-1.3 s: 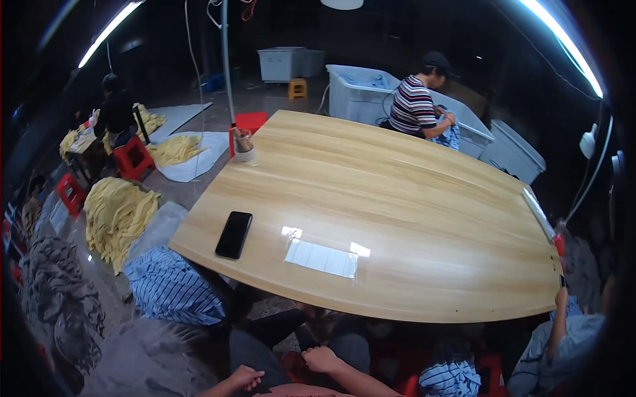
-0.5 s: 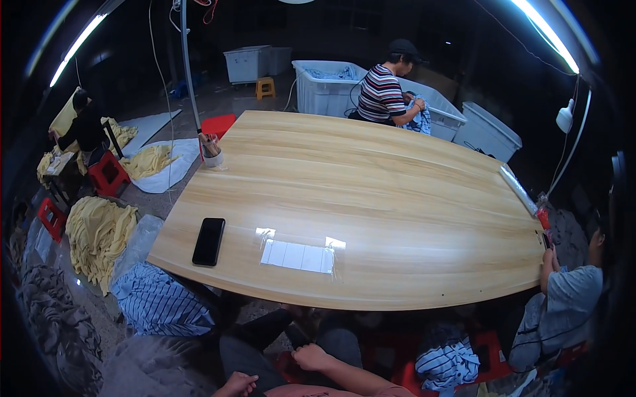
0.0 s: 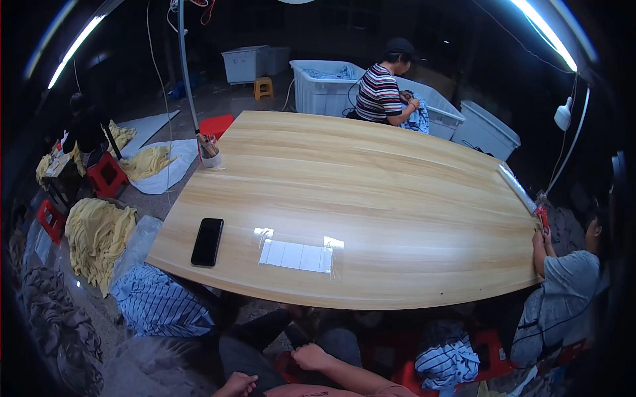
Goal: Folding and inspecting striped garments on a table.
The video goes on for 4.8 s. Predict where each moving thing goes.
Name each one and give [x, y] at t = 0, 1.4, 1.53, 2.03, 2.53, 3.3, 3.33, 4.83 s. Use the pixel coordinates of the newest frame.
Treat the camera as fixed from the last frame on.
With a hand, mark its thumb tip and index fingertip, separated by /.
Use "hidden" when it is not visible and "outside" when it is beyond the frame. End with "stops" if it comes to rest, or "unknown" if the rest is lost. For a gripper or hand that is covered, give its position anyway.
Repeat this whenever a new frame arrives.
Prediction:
left hand: [255, 377]/[252, 386] [255, 378]/[252, 387] [255, 377]/[252, 387] [255, 378]/[253, 387] [253, 377]/[250, 387] [252, 375]/[247, 386] [252, 375]/[247, 386] [313, 257]/[311, 234]

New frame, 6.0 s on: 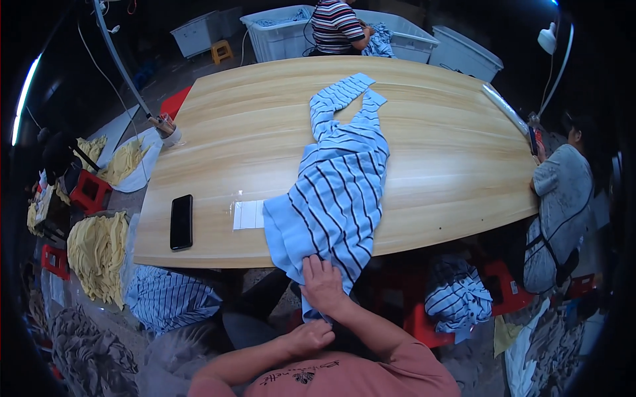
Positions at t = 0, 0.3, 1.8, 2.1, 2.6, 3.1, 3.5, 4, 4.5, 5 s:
light blue striped shirt: [333, 198] [334, 205] [317, 221] [309, 246] [299, 287] [301, 269] [270, 323] [193, 328] [207, 328] [220, 345]
left hand: [321, 341]/[321, 337] [307, 331]/[309, 328] [329, 239]/[328, 217] [312, 251]/[312, 231] [311, 280]/[289, 253] [317, 279]/[313, 259] [253, 327]/[253, 311] [175, 352]/[161, 336] [156, 347]/[138, 328] [186, 352]/[181, 337]
right hand: [306, 281]/[310, 266] [318, 279]/[318, 275] [361, 223]/[359, 203] [320, 258]/[310, 256] [290, 360]/[297, 340] [296, 319]/[297, 318] [348, 268]/[348, 269] [279, 364]/[261, 335] [295, 324]/[291, 316] [313, 286]/[307, 274]

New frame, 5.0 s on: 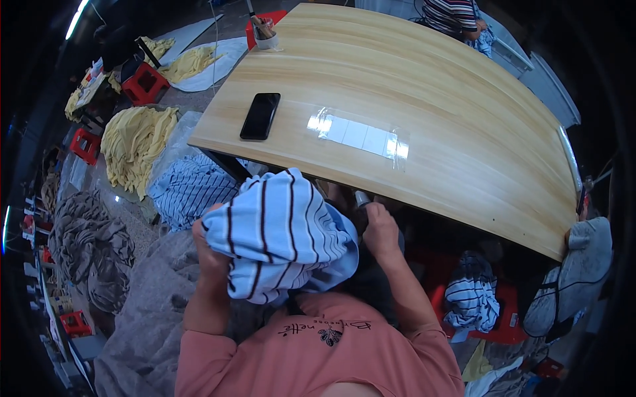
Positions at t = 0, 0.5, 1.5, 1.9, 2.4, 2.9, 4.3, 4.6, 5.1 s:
light blue striped shirt: [278, 236] [240, 224] [292, 244] [292, 250] [317, 255] [292, 216] [325, 241] stops
left hand: [234, 234]/[234, 216] [203, 225]/[206, 208] [255, 252]/[242, 247] [324, 296]/[312, 290] [295, 221]/[308, 220] [98, 264]/[99, 249] [332, 267]/[329, 259] [332, 254]/[329, 256] [329, 254]/[326, 257]
right hand: [368, 221]/[368, 207] [338, 256]/[340, 247] [339, 245]/[345, 212] [301, 268]/[297, 246] [346, 256]/[337, 249] [473, 210]/[471, 190] [397, 306]/[386, 294] [333, 276]/[339, 258] [365, 239]/[365, 235]

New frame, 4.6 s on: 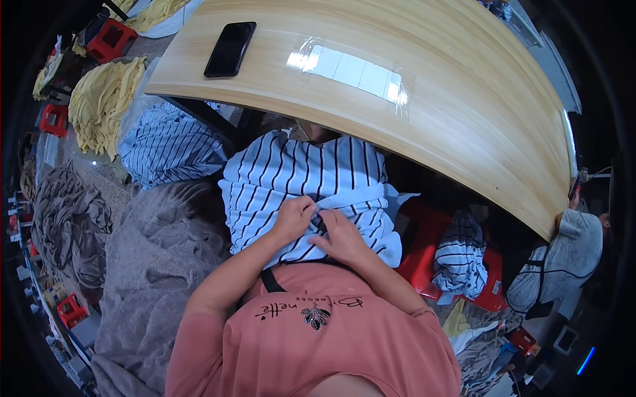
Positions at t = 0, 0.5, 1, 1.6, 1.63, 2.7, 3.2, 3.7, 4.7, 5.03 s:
left hand: [315, 210]/[311, 211] [312, 209]/[308, 212] [316, 214]/[315, 214] [315, 203]/[315, 205] [315, 203]/[315, 205] [309, 206]/[309, 207] [311, 210]/[311, 211] [302, 208]/[303, 208] stops
right hand: [318, 237]/[324, 217] [355, 194]/[355, 189] [314, 236]/[315, 230] [311, 223]/[310, 217] [314, 223]/[312, 216] [321, 214]/[317, 209] [322, 212]/[321, 207] [310, 212]/[312, 208] [315, 207]/[317, 204] [332, 220]/[332, 212]

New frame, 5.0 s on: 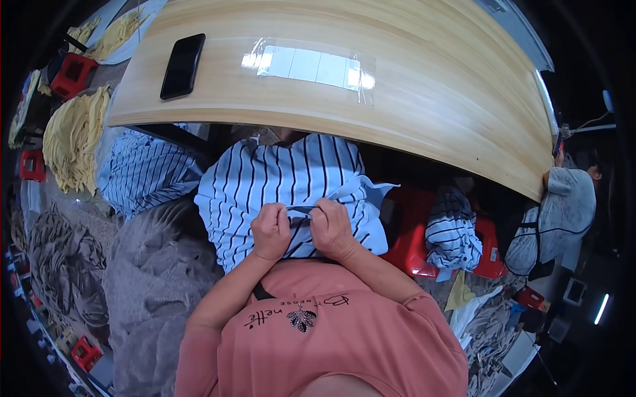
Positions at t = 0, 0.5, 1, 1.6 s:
left hand: [282, 210]/[283, 210] [289, 210]/[285, 207] [313, 206]/[313, 207] [310, 209]/[309, 208]
right hand: [315, 219]/[312, 211] [320, 226]/[314, 218] [328, 233]/[321, 226] [324, 224]/[320, 216]

